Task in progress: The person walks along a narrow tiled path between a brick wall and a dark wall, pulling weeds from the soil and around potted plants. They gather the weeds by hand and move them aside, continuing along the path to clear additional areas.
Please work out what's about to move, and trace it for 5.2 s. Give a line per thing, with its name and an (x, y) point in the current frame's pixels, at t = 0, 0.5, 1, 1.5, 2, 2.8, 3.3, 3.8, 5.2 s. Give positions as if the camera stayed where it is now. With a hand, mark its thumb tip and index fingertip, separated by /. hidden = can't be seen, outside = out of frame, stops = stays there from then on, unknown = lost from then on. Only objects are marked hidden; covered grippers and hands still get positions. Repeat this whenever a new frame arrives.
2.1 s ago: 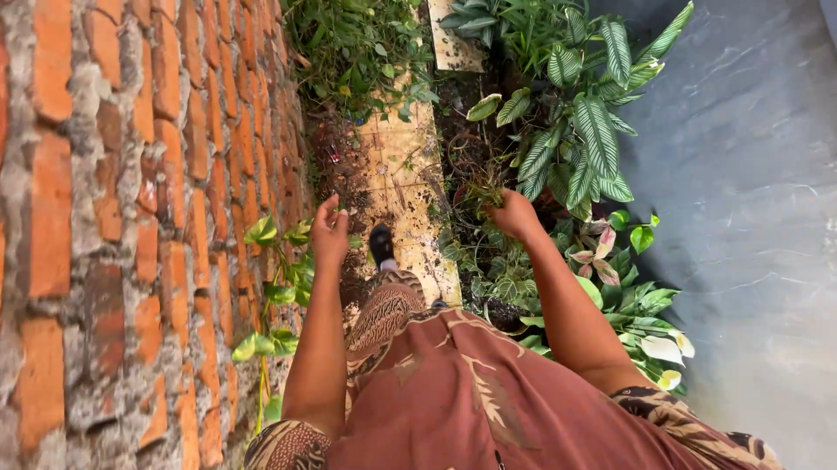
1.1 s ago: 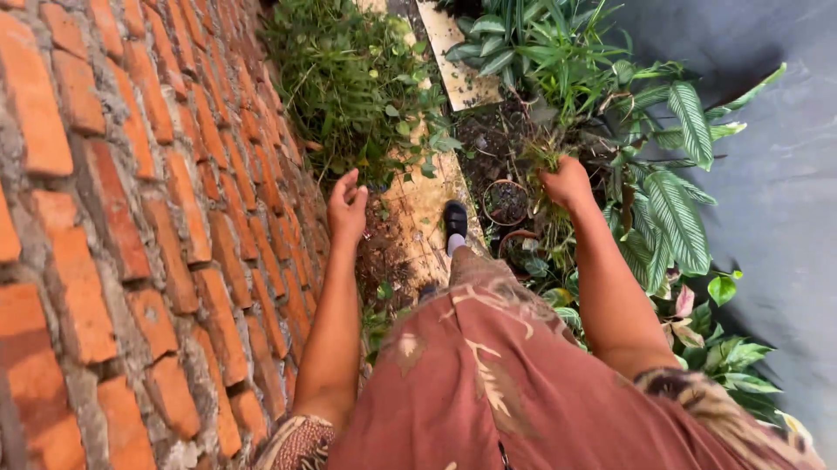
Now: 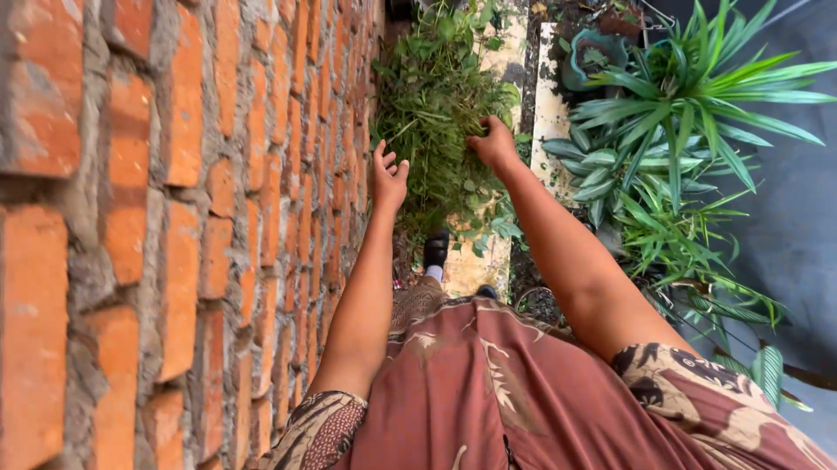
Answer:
green stem with narrow leaves: hidden hidden hidden hidden hidden hidden (660, 227) (672, 221) (731, 251)
left hand: (406, 164)/(382, 143) (410, 117)/(384, 91) (484, 127)/(482, 98) (555, 142)/(564, 122) (617, 140)/(629, 128) (663, 177)/(670, 172) (630, 175)/(638, 169) (652, 185)/(658, 182) (648, 206)/(643, 202)
right hand: (465, 141)/(479, 123) (487, 122)/(493, 104) (557, 227)/(565, 221) (630, 295)/(633, 292) (691, 285)/(693, 280) (702, 227)/(699, 225) (649, 228)/(647, 228) (658, 215)/(646, 215) (719, 260)/(716, 253)

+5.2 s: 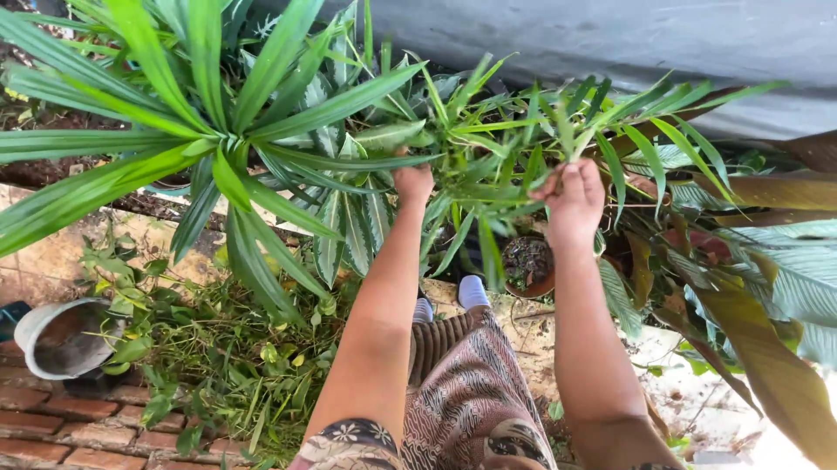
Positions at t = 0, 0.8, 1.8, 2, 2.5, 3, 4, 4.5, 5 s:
green stem with narrow leaves: (568, 134) (479, 110) (493, 140) (489, 120) (557, 119) (471, 137) (512, 309) outside outside
left hand: (433, 161)/(423, 156) (448, 114)/(448, 126) (456, 181)/(461, 181) (459, 160)/(461, 151) (430, 135)/(405, 98) (418, 168)/(403, 142) (375, 427)/(364, 394) outside outside
right hand: (576, 168)/(562, 170) (478, 130)/(465, 124) (471, 158)/(472, 164) (483, 161)/(482, 175) (525, 152)/(512, 165) (478, 168)/(476, 176) (533, 400)/(537, 392) outside outside

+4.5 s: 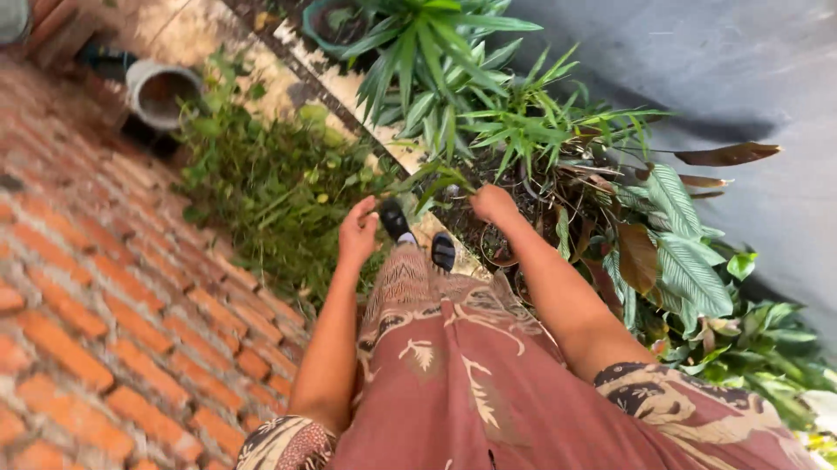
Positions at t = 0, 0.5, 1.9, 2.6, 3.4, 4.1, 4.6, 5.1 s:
green stem with narrow leaves: (434, 180) (374, 225) hidden hidden hidden hidden hidden hidden
left hand: (374, 215)/(371, 196) (281, 285)/(269, 271) (250, 230)/(233, 216) (242, 148)/(216, 133) outside outside outside outside
right hand: (471, 202)/(480, 207) (408, 234)/(424, 234) (428, 189)/(429, 179) (363, 65)/(356, 55) outside outside outside outside

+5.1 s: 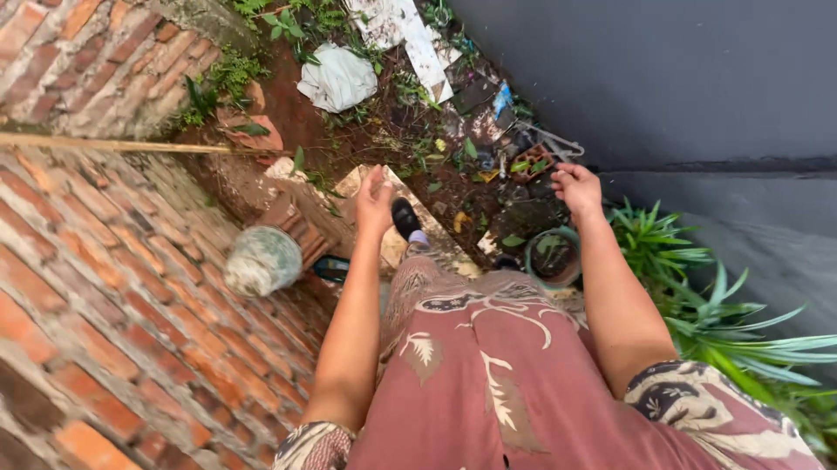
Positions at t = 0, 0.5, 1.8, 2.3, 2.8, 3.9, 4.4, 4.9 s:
uprooted vine with broad leaves: hidden hidden (481, 195) (432, 167) (421, 168) (428, 150) (480, 86) (488, 9)
left hand: (388, 184)/(377, 164) (408, 163)/(400, 147) (450, 180)/(446, 173) (431, 172)/(423, 168) (409, 174)/(398, 173) (407, 153)/(396, 131) (422, 115)/(429, 112) (423, 83)/(426, 77)
right hand: (560, 171)/(558, 166) (527, 174)/(527, 169) (503, 199)/(503, 199) (444, 156)/(446, 155) (429, 163)/(426, 162) (441, 157)/(450, 161) (476, 101)/(477, 108) (479, 31)/(469, 14)

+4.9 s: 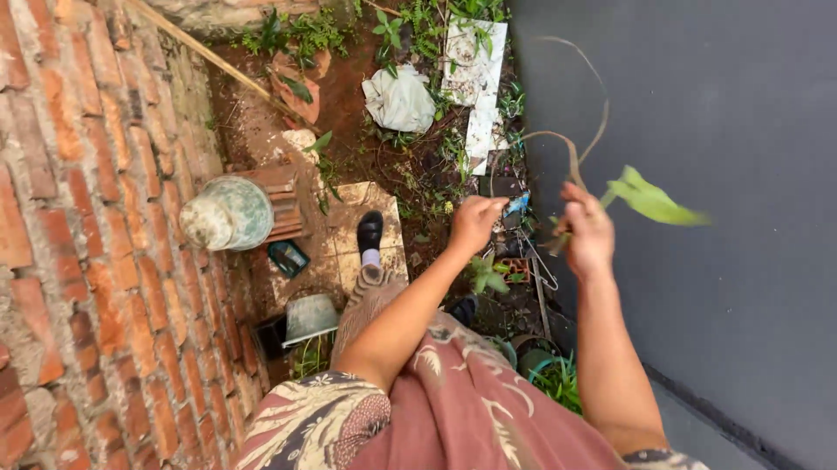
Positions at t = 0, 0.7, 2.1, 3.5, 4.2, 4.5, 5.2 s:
uprooted vine with broad leaves: (586, 193) (475, 154) (462, 359) outside hidden hidden hidden
left hand: (500, 205)/(504, 201) (364, 166)/(358, 138) (461, 340)/(482, 340) outside outside (481, 426)/(507, 422) (487, 461)/(511, 464)
right hand: (571, 205)/(570, 187) (467, 168)/(466, 177) (435, 347)/(436, 349) outside outside outside outside

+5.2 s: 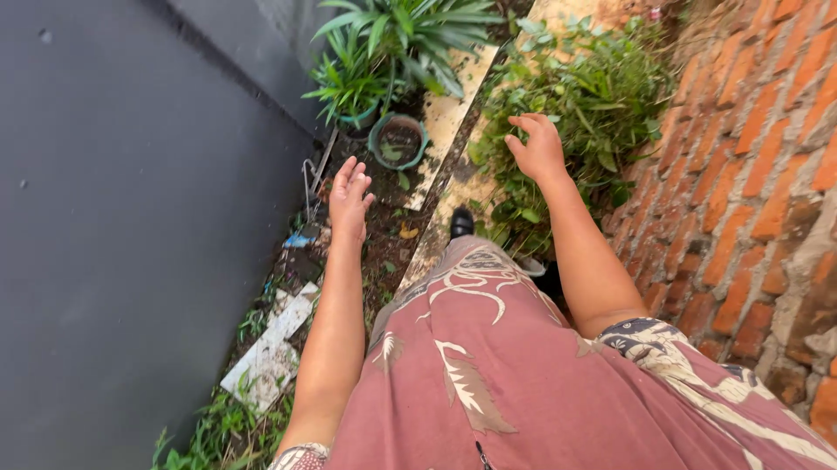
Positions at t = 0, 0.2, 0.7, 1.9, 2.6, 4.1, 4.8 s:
left hand: (363, 178)/(351, 159) (405, 111)/(396, 91) outside outside outside outside outside
right hand: (507, 138)/(509, 120) (556, 89)/(558, 73) (645, 31)/(652, 13) outside outside outside outside

